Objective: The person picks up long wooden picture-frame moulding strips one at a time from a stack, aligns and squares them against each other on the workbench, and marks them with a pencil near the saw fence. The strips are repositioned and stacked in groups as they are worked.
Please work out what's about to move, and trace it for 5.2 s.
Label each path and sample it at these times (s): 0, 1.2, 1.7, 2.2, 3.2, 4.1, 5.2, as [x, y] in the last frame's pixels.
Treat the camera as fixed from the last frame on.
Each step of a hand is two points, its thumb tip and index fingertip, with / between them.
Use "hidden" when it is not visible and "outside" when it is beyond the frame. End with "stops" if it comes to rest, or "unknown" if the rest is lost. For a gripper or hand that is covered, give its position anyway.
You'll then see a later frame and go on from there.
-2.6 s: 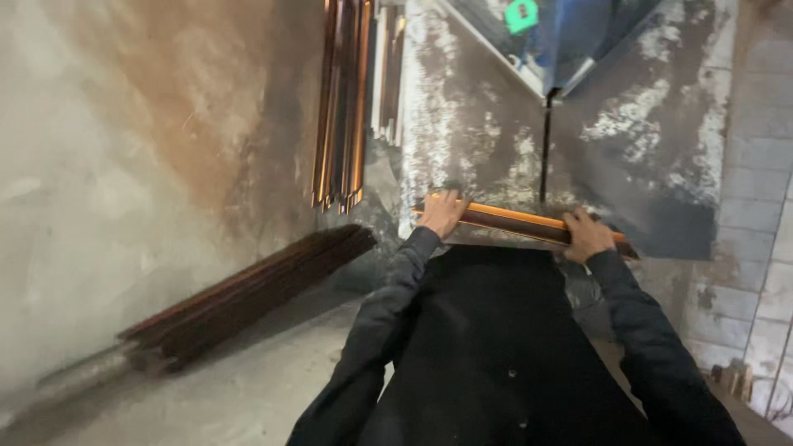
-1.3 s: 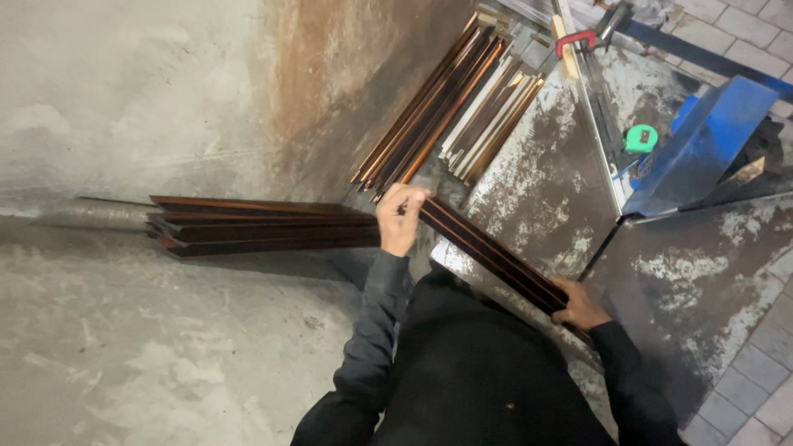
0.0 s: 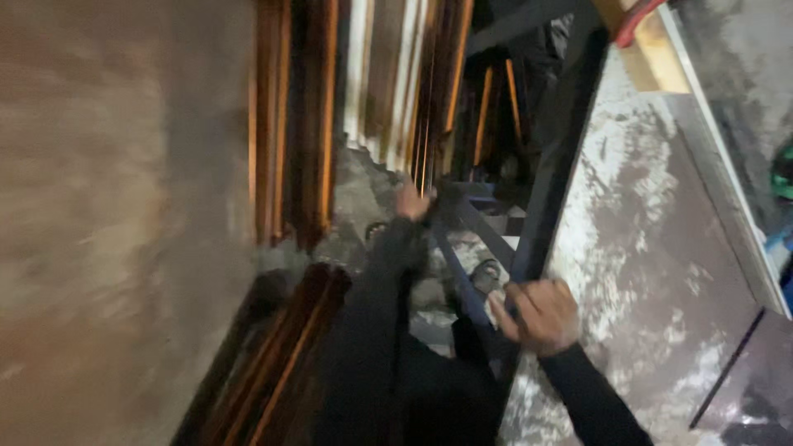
bundle of short brown-and-gold moulding strips: [429, 105] [447, 104] [447, 104] [447, 104] [447, 104] hidden hidden
long brown-and-gold moulding strip: hidden hidden outside outside outside outside [773, 242]
left hand: [444, 181]/[405, 160] [320, 442]/[305, 426] outside outside outside outside [670, 315]/[663, 300]
right hand: [493, 298]/[510, 293] [500, 255]/[510, 242] [591, 349]/[604, 331] outside/[732, 445] outside/[538, 414] outside [711, 263]/[770, 210]

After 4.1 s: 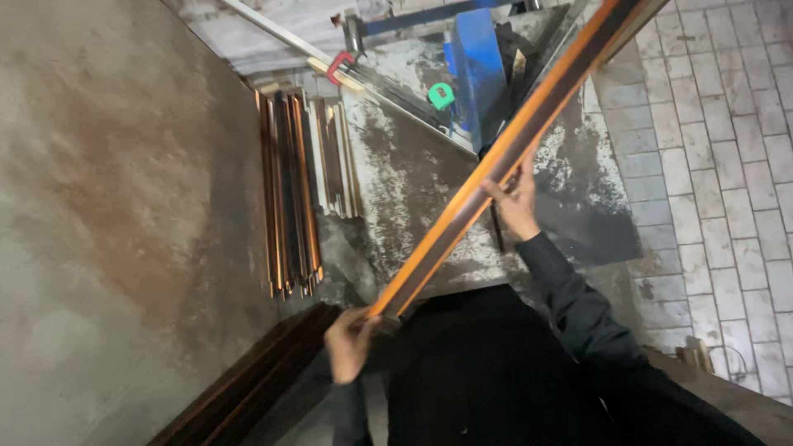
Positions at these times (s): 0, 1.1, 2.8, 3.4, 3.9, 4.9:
long brown-and-gold moulding strip: [514, 149] [512, 156] [493, 184] [495, 181] [506, 172] [502, 177]
left hand: [375, 317]/[371, 310] [471, 208]/[464, 201] [456, 218]/[454, 215] stops
right hand: [484, 182]/[529, 139] [503, 183]/[511, 145] [508, 180]/[512, 166] [506, 182]/[512, 166] stops

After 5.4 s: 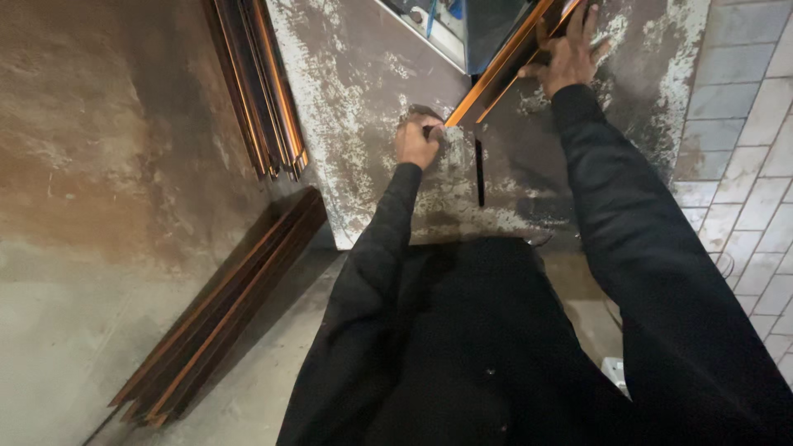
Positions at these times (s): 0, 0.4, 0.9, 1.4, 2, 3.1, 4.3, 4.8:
long brown-and-gold moulding strip: [527, 47] outside outside outside [587, 81] [521, 271] [503, 117] [485, 105]
small triangular moulding offcut: hidden [458, 64] [438, 90] hidden hidden hidden hidden hidden
left hand: [440, 126]/[440, 120] [439, 78]/[438, 75] [416, 114]/[418, 109] unknown
right hand: [519, 73]/[536, 28] [522, 21]/outside [525, 17]/outside [542, 52]/[532, 27] [494, 166]/[469, 133] [425, 253]/[409, 220] [560, 179]/[580, 153] [552, 179]/[566, 155]

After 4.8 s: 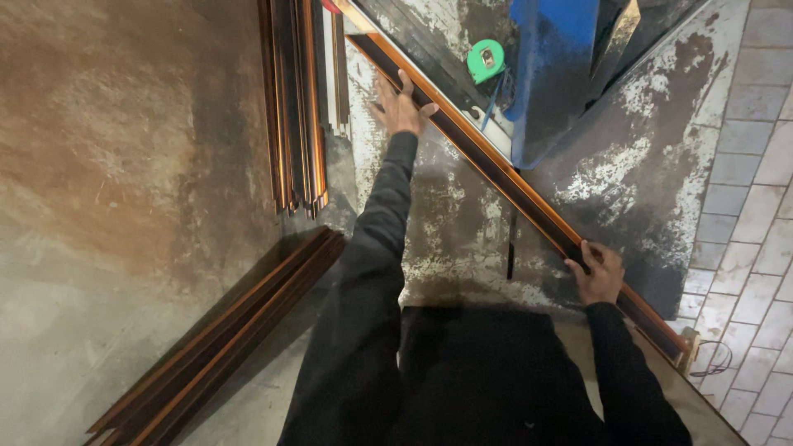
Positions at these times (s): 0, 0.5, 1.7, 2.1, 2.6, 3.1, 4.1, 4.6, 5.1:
long brown-and-gold moulding strip: [514, 188] [515, 190] [525, 195] [608, 311] [597, 306] [572, 214] [540, 221] [545, 218] [585, 187]
short mitred brown-and-gold moulding strip: hidden hidden hidden [412, 219] [461, 339] [470, 330] stops
left hand: [443, 106]/[401, 58] [467, 133]/[425, 82] [475, 138]/[434, 86] [451, 224]/[402, 195] [468, 317]/[449, 283] [485, 277]/[478, 265] [483, 264]/[482, 256] stops
right hand: [567, 262]/[582, 242] [560, 259]/[575, 243] [591, 278]/[614, 257] [601, 326]/[620, 305] [602, 315]/[598, 296] [539, 245]/[564, 201] [538, 229]/[561, 198] [535, 229]/[562, 188] [533, 230]/[559, 185]

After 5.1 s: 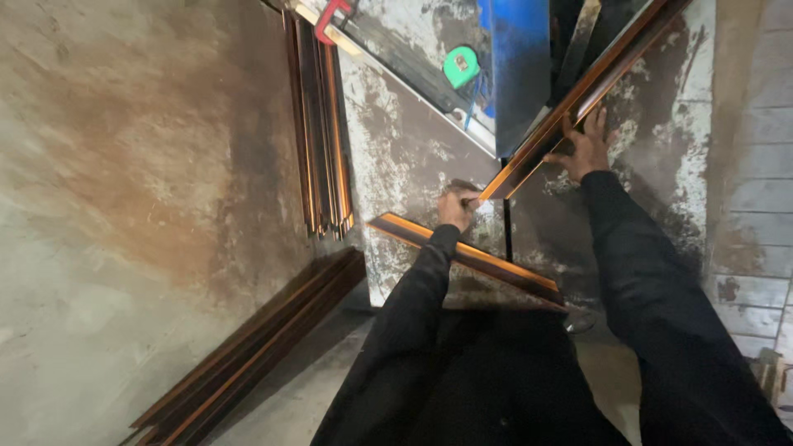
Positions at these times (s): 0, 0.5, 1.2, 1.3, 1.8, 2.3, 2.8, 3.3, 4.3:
long brown-and-gold moulding strip: [582, 97] [594, 80] [596, 82] [595, 81] [597, 81] [599, 81] [598, 86] [592, 86] [587, 89]
right hand: [536, 159]/[557, 106] [534, 154]/[558, 96] [538, 152]/[561, 98] [540, 154]/[561, 100] [539, 156]/[560, 103] [542, 159]/[562, 107] [543, 161]/[564, 110] [542, 154]/[560, 106] [536, 151]/[563, 90]

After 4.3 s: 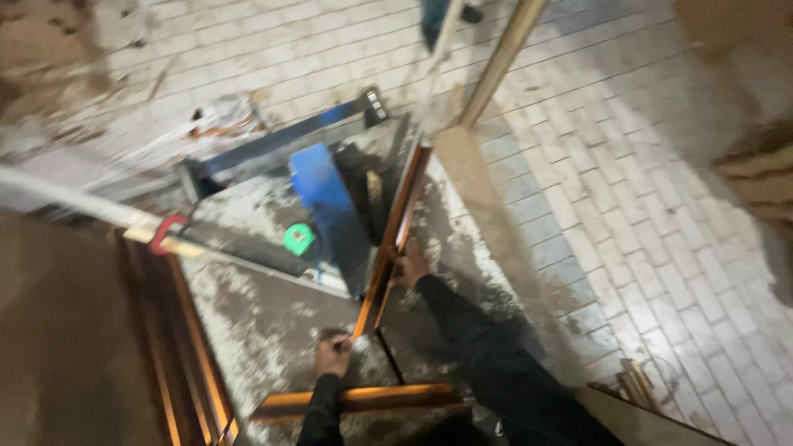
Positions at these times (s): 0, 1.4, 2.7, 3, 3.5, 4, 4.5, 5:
long brown-and-gold moulding strip: [394, 235] [394, 236] [395, 229] [389, 256] [389, 265] [389, 264] stops
left hand: [358, 330]/[351, 330] [353, 333]/[347, 332] [351, 332]/[350, 332] [352, 340]/[353, 338] stops
right hand: [380, 288]/[379, 241] [382, 290]/[378, 259] [386, 266]/[390, 246] [379, 294]/[381, 253] [384, 298]/[380, 268] stops

